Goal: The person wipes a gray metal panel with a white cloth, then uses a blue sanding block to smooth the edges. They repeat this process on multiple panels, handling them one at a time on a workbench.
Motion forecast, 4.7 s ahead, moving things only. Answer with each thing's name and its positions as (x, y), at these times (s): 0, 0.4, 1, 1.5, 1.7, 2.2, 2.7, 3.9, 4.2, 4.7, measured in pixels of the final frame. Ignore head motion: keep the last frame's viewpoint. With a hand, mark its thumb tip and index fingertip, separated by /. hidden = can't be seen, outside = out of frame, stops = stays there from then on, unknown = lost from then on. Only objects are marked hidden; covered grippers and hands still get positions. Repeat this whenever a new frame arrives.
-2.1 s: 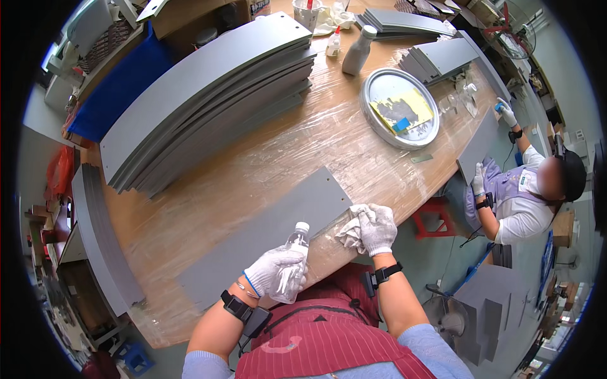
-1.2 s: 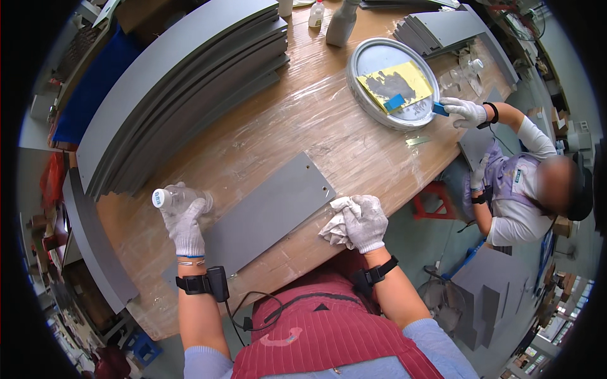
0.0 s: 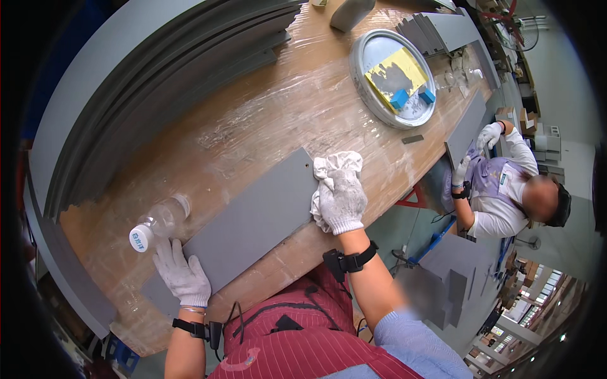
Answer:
white cloth: (332, 180) (339, 190) (325, 177) (316, 162) (357, 212) (233, 232) (217, 236) (157, 295) (300, 196) (262, 228)
left hand: (192, 261)/(175, 243) (192, 260)/(175, 243) (193, 260)/(176, 243) (193, 261)/(175, 243) (193, 262)/(175, 244) (193, 258)/(175, 241) (193, 258)/(178, 243) (181, 317)/(163, 310) (178, 320)/(163, 313) (175, 322)/(159, 316)
right hand: (324, 181)/(328, 178) (335, 191)/(338, 189) (319, 179)/(325, 177) (310, 162)/(313, 161) (351, 220)/(353, 217) (236, 257)/(234, 251) (215, 266)/(214, 260) (164, 302)/(162, 295) (295, 196)/(302, 187) (269, 228)/(268, 222)

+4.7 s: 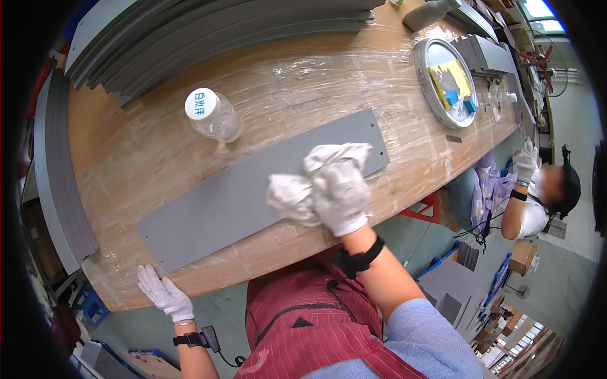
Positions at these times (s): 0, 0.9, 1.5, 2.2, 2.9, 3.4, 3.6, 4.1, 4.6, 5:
white cloth: (313, 180) (395, 172) (217, 217) (250, 192) (287, 198) (202, 224) (285, 192) (227, 227) (191, 231) (288, 159)
long gray panel: (264, 188) (275, 194) (276, 203) (273, 210) (276, 215) (310, 187) (281, 190) (300, 189) (288, 202) (277, 206)
left hand: (163, 277)/(147, 264) (120, 271)/(126, 261) (162, 251)/(154, 246) (150, 255)/(150, 253) (167, 253)/(173, 251) (176, 238)/(191, 231) (179, 239)/(191, 227) (164, 238)/(193, 224) (147, 247)/(180, 229) (144, 248)/(177, 239)
right hand: (319, 182)/(322, 174) (408, 159)/(404, 145) (239, 247)/(236, 239) (268, 224)/(265, 208) (284, 234)/(279, 229) (202, 266)/(197, 263) (267, 224)/(262, 221) (229, 259)/(216, 257) (191, 272)/(185, 265) (266, 196)/(270, 189)

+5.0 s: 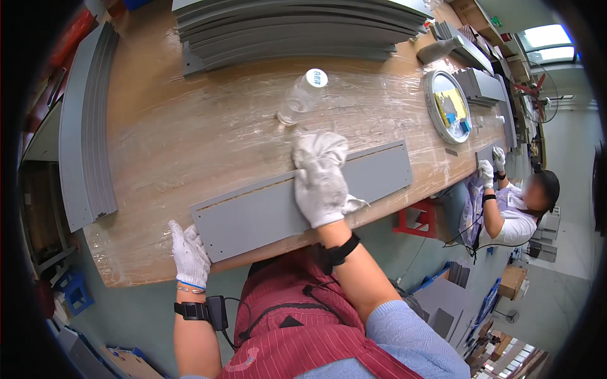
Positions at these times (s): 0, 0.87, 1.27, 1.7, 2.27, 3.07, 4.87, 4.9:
white cloth: (321, 154) (329, 161) (420, 107) stops
long gray panel: (299, 201) (304, 204) (314, 196) stops
thin metal blade: (451, 152) (451, 152) (450, 155) (448, 158) (437, 187) (378, 163) (422, 167) (431, 170)
left hand: (169, 220)/(205, 217) (163, 223)/(165, 228) (159, 223)/(164, 226) (154, 225)/(164, 223) (157, 222)/(169, 220) (165, 220)/(174, 219) (173, 211)/(188, 209) (172, 212)/(187, 210)
right hand: (305, 179)/(310, 173) (330, 185)/(332, 177) (441, 113)/(446, 104) (448, 162)/(449, 155) (427, 206)/(428, 192) (375, 169)/(379, 163) (404, 168)/(406, 165) (418, 169)/(419, 167)

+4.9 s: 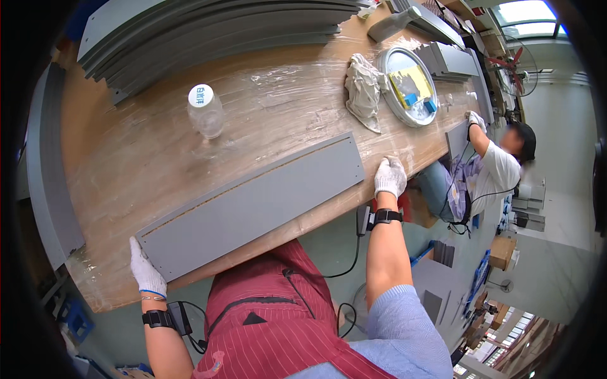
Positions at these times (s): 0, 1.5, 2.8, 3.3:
clear plastic bottle with white cap: (206, 112) (206, 112) (206, 112) (259, 164)
white cloth: (364, 90) (364, 91) (363, 154) (367, 152)
thin metal blade: (386, 158) hidden hidden (372, 148)
left hand: (130, 238)/(145, 232) (127, 247)/(153, 235) (174, 177)/(140, 141) (243, 183)/(237, 156)
right hand: (372, 158)/(374, 155) (367, 105)/(384, 87) (350, 146)/(356, 138) (342, 151)/(351, 139)

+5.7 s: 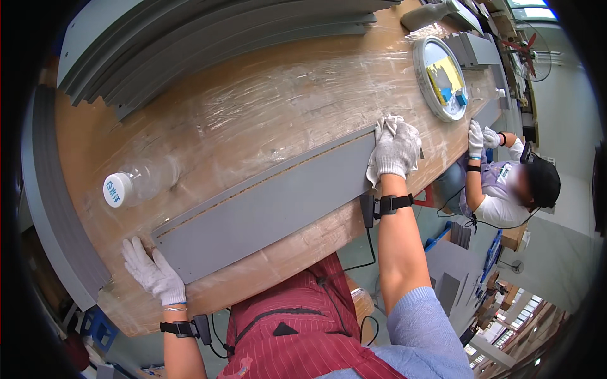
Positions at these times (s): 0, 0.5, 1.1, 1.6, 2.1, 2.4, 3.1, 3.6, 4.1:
white cloth: (388, 139) (391, 136) (353, 164) (255, 211) (235, 214) (245, 270) (358, 195) (366, 174) (280, 224)
left hand: (153, 253)/(133, 238) (163, 254)/(136, 239) (207, 283)/(170, 266) (209, 272)/(162, 262) (207, 273)/(164, 261) (190, 278)/(171, 264) (172, 264)/(157, 249) (165, 267)/(152, 253) (171, 264)/(158, 249)
right hand: (373, 125)/(386, 123) (379, 120)/(388, 118) (342, 149)/(350, 140) (230, 227)/(227, 209) (227, 233)/(219, 222) (240, 277)/(230, 267) (348, 191)/(349, 183) (350, 168)/(361, 154) (273, 243)/(260, 234)

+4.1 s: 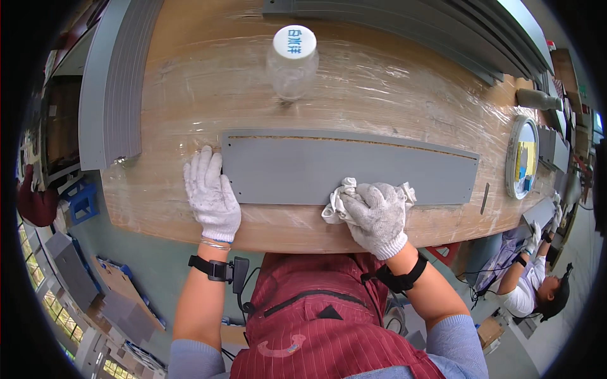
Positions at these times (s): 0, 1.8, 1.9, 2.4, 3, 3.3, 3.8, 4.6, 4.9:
white cloth: (356, 199) (423, 161) (390, 157) (439, 154) (498, 141) stops
blue sanding block: (522, 172) (522, 172) (522, 172) (522, 172) (522, 172) (522, 172) (525, 171) (536, 173) (519, 160)
left hand: (220, 175)/(217, 152) (233, 160)/(220, 133) (236, 156)/(222, 129) (235, 143)/(213, 120) (394, 176)/(403, 134) (433, 177)/(446, 139) (432, 183)/(442, 141) (452, 185)/(452, 147) (454, 183)/(453, 147)
right hand: (341, 213)/(338, 197) (431, 166)/(436, 163) (410, 158)/(416, 153) (440, 151)/(449, 143) (508, 153)/(521, 145) (515, 176)/(525, 174) (521, 172)/(528, 170) (536, 173)/(541, 173) (526, 169)/(529, 158)

